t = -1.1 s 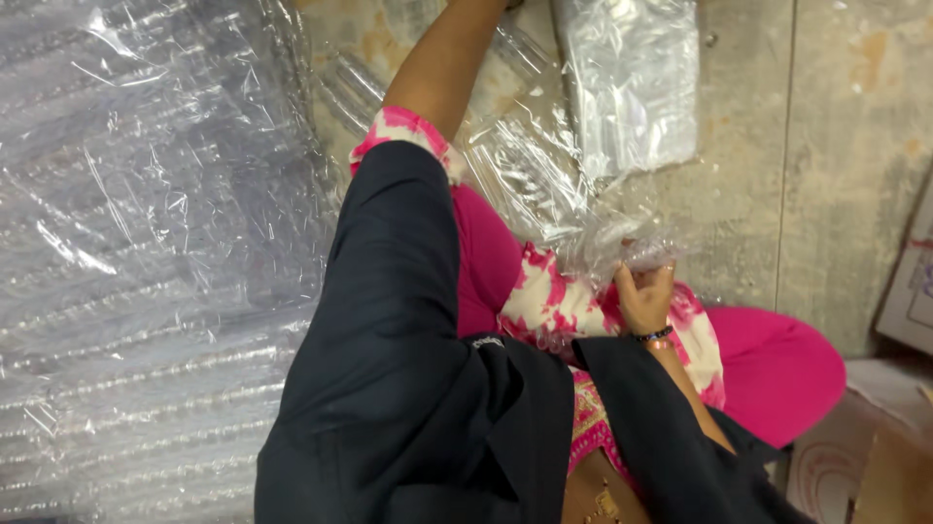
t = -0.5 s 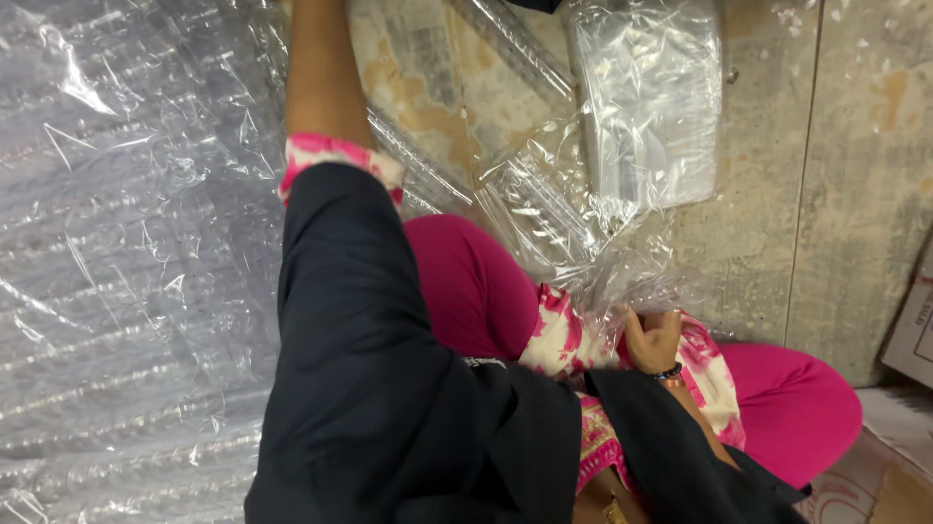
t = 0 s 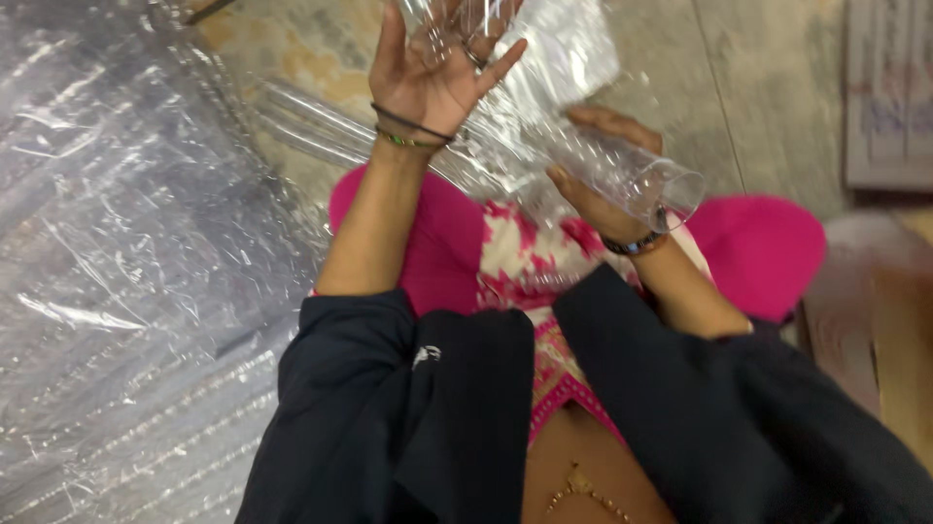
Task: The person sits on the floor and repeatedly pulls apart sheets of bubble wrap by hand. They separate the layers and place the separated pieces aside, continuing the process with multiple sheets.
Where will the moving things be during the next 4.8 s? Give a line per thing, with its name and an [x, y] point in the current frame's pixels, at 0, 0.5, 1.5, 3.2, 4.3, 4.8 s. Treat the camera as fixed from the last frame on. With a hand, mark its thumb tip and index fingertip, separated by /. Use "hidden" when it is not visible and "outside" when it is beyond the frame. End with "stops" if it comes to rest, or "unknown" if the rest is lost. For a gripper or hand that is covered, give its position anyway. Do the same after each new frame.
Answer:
clear plastic tube: [615, 169] [753, 279] [802, 242] [845, 237] [604, 246] [588, 136]
clear plastic tube: [455, 22] [632, 235] hidden hidden hidden hidden
left hand: [386, 7]/outside [586, 248]/[656, 202] unknown
right hand: [555, 177]/[605, 133] [668, 251]/[757, 228] [749, 230]/[759, 222] [770, 228]/[805, 222] unknown

